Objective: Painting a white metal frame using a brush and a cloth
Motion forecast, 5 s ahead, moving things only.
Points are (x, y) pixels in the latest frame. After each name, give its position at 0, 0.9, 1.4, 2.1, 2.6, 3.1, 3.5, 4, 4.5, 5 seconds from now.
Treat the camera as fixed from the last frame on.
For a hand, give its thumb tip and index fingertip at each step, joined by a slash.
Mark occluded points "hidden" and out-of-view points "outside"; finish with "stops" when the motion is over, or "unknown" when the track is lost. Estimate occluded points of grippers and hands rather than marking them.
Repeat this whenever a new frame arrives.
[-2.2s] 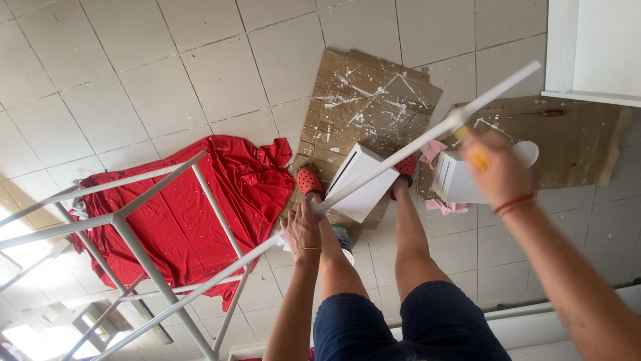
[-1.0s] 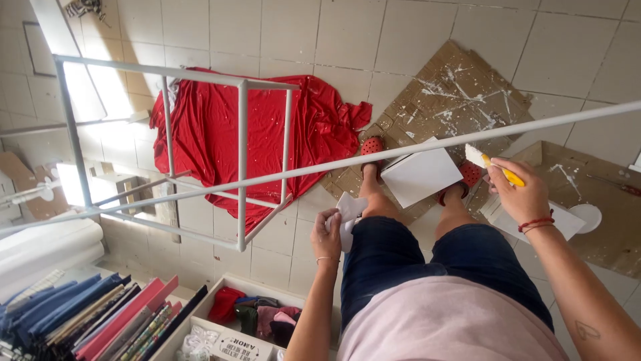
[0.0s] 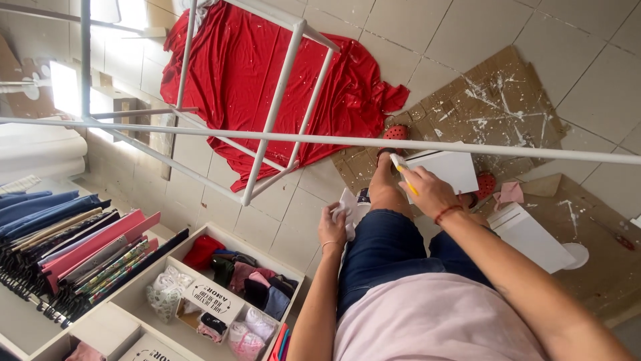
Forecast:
yellow-handled paintbrush: (403, 173) (422, 163) (402, 169) (412, 164) (400, 153) (404, 142) (402, 139) (404, 141) (590, 154) (424, 175)
small white cloth: (351, 211) (342, 191) (346, 179) (343, 149) (346, 139) (346, 139) (344, 137) stops
left hand: (343, 213)/(338, 204) (341, 197)/(340, 189) (347, 189)/(350, 178) (359, 164)/(360, 142) (357, 157)/(361, 130) (361, 159)/(360, 130) (360, 158)/(360, 129) (360, 155)/(361, 130) (344, 158)/(360, 128) (339, 159)/(359, 129)
right hand: (401, 184)/(401, 171) (416, 171)/(422, 158) (399, 177)/(402, 166) (408, 177)/(413, 164) (396, 159)/(400, 152) (401, 144)/(402, 139) (400, 139)/(401, 135) (402, 146)/(403, 138) (590, 159)/(592, 153) (420, 181)/(423, 170)

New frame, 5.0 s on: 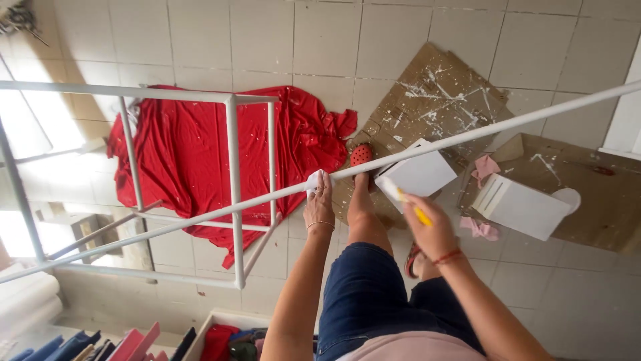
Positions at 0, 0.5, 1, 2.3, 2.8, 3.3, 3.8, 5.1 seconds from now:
yellow-handled paintbrush: (406, 201) (513, 307) (412, 289) (382, 254) (388, 266) (391, 282) (426, 280) (424, 176)
small white cloth: (314, 183) (316, 187) (319, 189) (327, 192) (327, 194) (326, 193) (320, 186) (317, 183)
left hand: (318, 210)/(326, 174) (315, 204)/(321, 177) (316, 197)/(323, 173) (319, 198)/(327, 175) (320, 197)/(327, 174) (324, 198)/(329, 173) (317, 197)/(323, 171) (322, 197)/(323, 173)
right hand: (405, 209)/(403, 196) (512, 311)/(513, 303) (413, 291)/(411, 288) (383, 256)/(382, 253) (390, 266)/(389, 266) (401, 280)/(392, 283) (434, 287)/(429, 289) (418, 176)/(419, 173)

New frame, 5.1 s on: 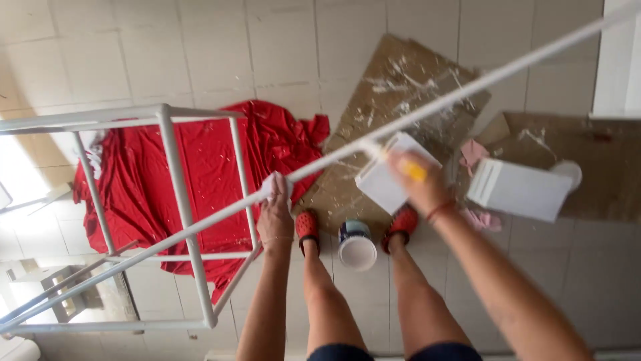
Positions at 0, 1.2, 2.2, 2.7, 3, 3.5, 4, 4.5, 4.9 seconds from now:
yellow-handled paintbrush: (395, 160) (335, 179) (416, 126) (355, 175) (500, 99) (437, 113) (394, 145) (496, 75) (431, 125)
small white cloth: (276, 190) (276, 182) (273, 180) (284, 178) (279, 176) (275, 178) stops
left hand: (286, 204)/(281, 176) (286, 203)/(283, 171) (278, 197)/(279, 162) (275, 191)/(283, 163) (273, 186)/(279, 161) (270, 179)/(277, 159) (265, 180)/(277, 158) (265, 180)/(279, 159) (271, 184)/(279, 164)
right hand: (388, 162)/(388, 158) (328, 183)/(324, 179) (413, 132)/(412, 126) (356, 180)/(351, 174) (500, 101)/(498, 92) (433, 117)/(432, 114) (390, 152)/(385, 138) (493, 78)/(490, 83) (420, 131)/(421, 122)

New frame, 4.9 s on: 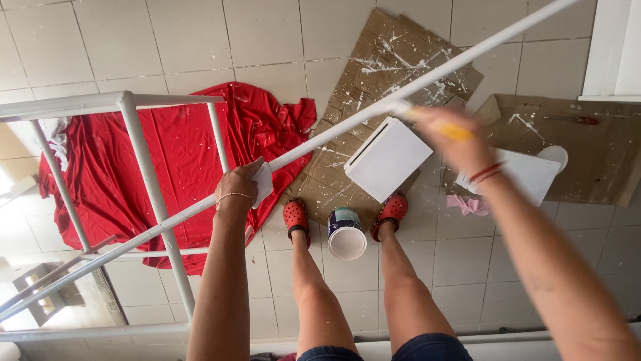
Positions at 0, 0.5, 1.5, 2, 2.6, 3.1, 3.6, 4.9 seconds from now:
yellow-handled paintbrush: (429, 119) (346, 165) (426, 137) (384, 164) (373, 179) (294, 192) (358, 165) (374, 211)
small white cloth: (261, 183) (262, 177) (254, 187) (256, 194) (251, 211) (253, 214) (256, 217) (231, 317)
left hand: (256, 184)/(263, 161) (256, 187)/(260, 159) (257, 203)/(265, 175) (261, 212)/(272, 182) (265, 225)/(276, 208) (277, 228)/(281, 213) (267, 232)/(278, 215) (227, 333)/(226, 315)
right hand: (416, 126)/(417, 116) (341, 175)/(337, 169) (425, 138)/(421, 130) (385, 169)/(382, 157) (367, 175)/(368, 172) (289, 195)/(295, 194) (354, 166)/(363, 182) (370, 213)/(369, 207)

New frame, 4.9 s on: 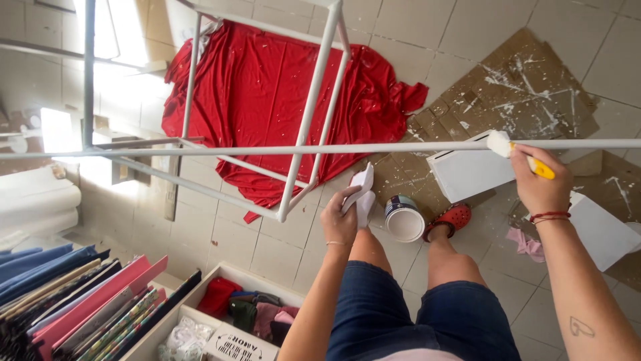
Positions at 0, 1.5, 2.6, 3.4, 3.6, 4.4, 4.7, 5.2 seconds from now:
yellow-handled paintbrush: (521, 154) (490, 174) (466, 294) (325, 200) (305, 146) (368, 147) (260, 148) (397, 144)
small white cloth: (361, 194) (296, 225) (326, 290) (266, 307) (205, 271) (178, 238) (180, 236) (175, 241)
left hand: (350, 205)/(359, 189) (285, 231)/(291, 219) (328, 291)/(326, 282) (246, 302)/(254, 295) (191, 271)/(199, 264) (166, 240)/(174, 235) (166, 238)/(176, 234) (161, 244)/(171, 239)
right hand: (517, 154)/(515, 151) (489, 175)/(493, 167) (463, 295)/(468, 287) (318, 198)/(323, 191) (298, 143)/(305, 140) (360, 146)/(365, 146) (254, 148)/(258, 151) (393, 141)/(396, 141)

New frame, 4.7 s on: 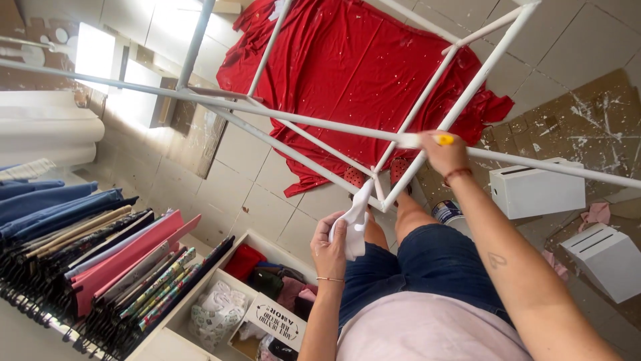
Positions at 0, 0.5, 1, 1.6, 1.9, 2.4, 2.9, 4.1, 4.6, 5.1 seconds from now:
yellow-handled paintbrush: (426, 140) (571, 168) (343, 161) (418, 172) (405, 178) (402, 178) (408, 184) (489, 210) hidden hidden
small white cloth: (354, 220) (348, 223) (327, 239) (296, 235) (287, 236) (277, 249) (283, 245) (339, 253) (375, 357) outside
left hand: (341, 219)/(345, 216) (334, 224)/(337, 219) (316, 239)/(317, 233) (284, 232)/(287, 225) (274, 232)/(278, 221) (263, 246)/(266, 236) (269, 239)/(272, 231) (329, 247)/(335, 237) (366, 347)/(371, 335) outside/(382, 360)
right hand: (422, 140)/(419, 142) (570, 165)/(567, 165) (336, 163)/(334, 156) (413, 172)/(414, 163) (398, 178)/(399, 166) (396, 177)/(400, 167) (403, 183)/(402, 172) (491, 213)/(495, 206) unknown

